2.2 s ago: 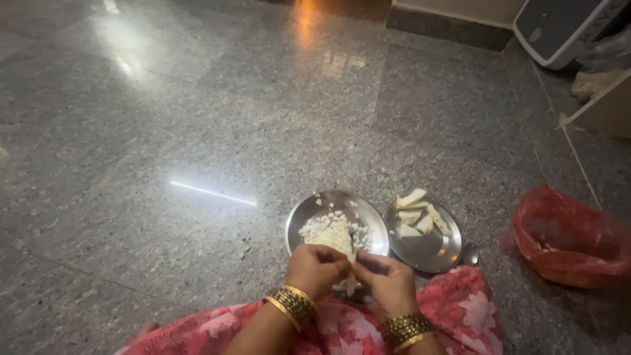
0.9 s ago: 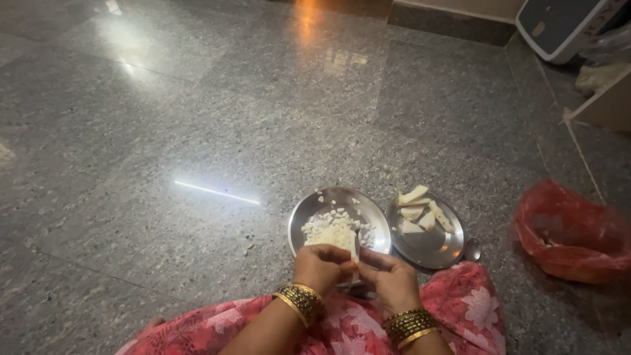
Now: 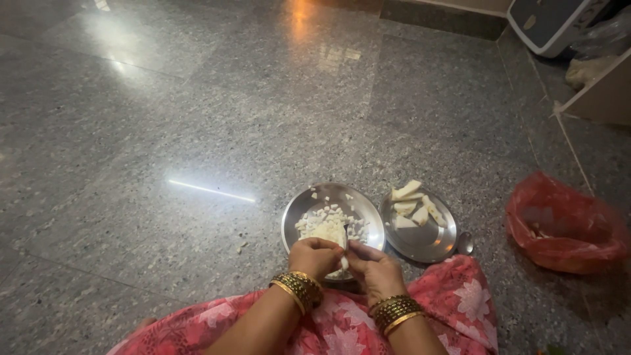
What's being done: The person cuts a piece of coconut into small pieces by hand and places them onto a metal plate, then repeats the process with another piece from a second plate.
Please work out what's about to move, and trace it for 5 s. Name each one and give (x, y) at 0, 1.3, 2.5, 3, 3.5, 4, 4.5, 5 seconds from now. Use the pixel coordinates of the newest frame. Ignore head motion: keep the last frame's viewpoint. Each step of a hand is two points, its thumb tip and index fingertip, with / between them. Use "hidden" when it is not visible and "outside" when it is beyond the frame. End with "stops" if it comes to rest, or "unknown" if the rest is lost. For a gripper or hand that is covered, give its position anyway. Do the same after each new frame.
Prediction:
left hand: (341, 248)/(339, 250) (339, 251)/(333, 247) (334, 248)/(332, 249) (336, 264)/(332, 260) (337, 247)/(335, 244) (337, 250)/(334, 249) (336, 263)/(336, 257) (337, 252)/(332, 248)
right hand: (349, 256)/(350, 244) (347, 255)/(345, 252) (345, 247)/(343, 244) (349, 263)/(345, 257) (351, 250)/(351, 242) (350, 253)/(347, 246) (348, 261)/(348, 252) (347, 252)/(347, 243)

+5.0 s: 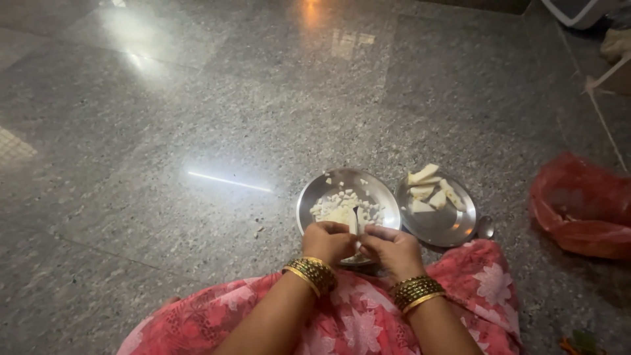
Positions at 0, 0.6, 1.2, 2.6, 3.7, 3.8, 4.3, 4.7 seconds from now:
white coconut slice: (358, 243) (356, 241) (375, 239) (375, 236) (372, 233) (371, 234) (365, 238) (365, 233)
left hand: (354, 238)/(349, 234) (360, 245)/(358, 244) (360, 232)/(358, 230) (360, 237)/(353, 235) (362, 237)/(355, 232) (362, 236)/(354, 231) (359, 241)/(351, 235) (362, 240)/(354, 229)

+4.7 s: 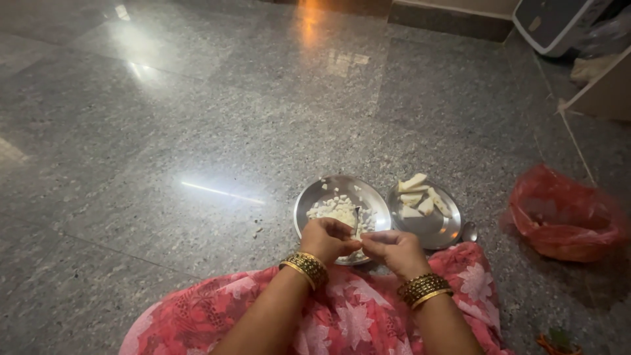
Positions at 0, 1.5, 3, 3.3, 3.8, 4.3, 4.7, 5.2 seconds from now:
right hand: (366, 241)/(364, 236) (363, 242)/(362, 236) (360, 248)/(355, 246) (363, 246)/(360, 239) (356, 245)/(358, 238) stops

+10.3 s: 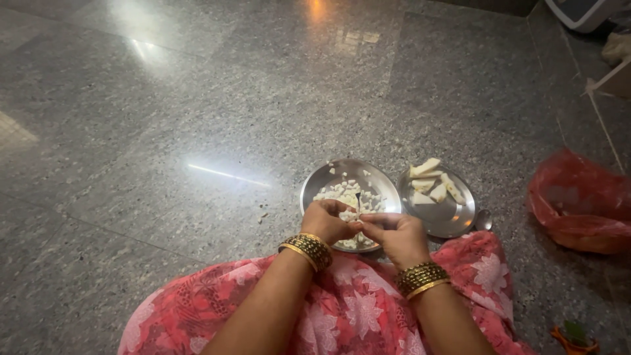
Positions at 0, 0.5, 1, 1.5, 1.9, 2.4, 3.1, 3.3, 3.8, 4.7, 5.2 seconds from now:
left hand: (361, 225)/(352, 215) (358, 229)/(350, 217) (362, 228)/(352, 216) (361, 222)/(351, 213) (359, 224)/(346, 214) (358, 227)/(347, 220) (360, 223)/(350, 212) (359, 223)/(348, 212) (358, 224)/(348, 220) (354, 219)/(351, 209) (354, 215)/(350, 207)

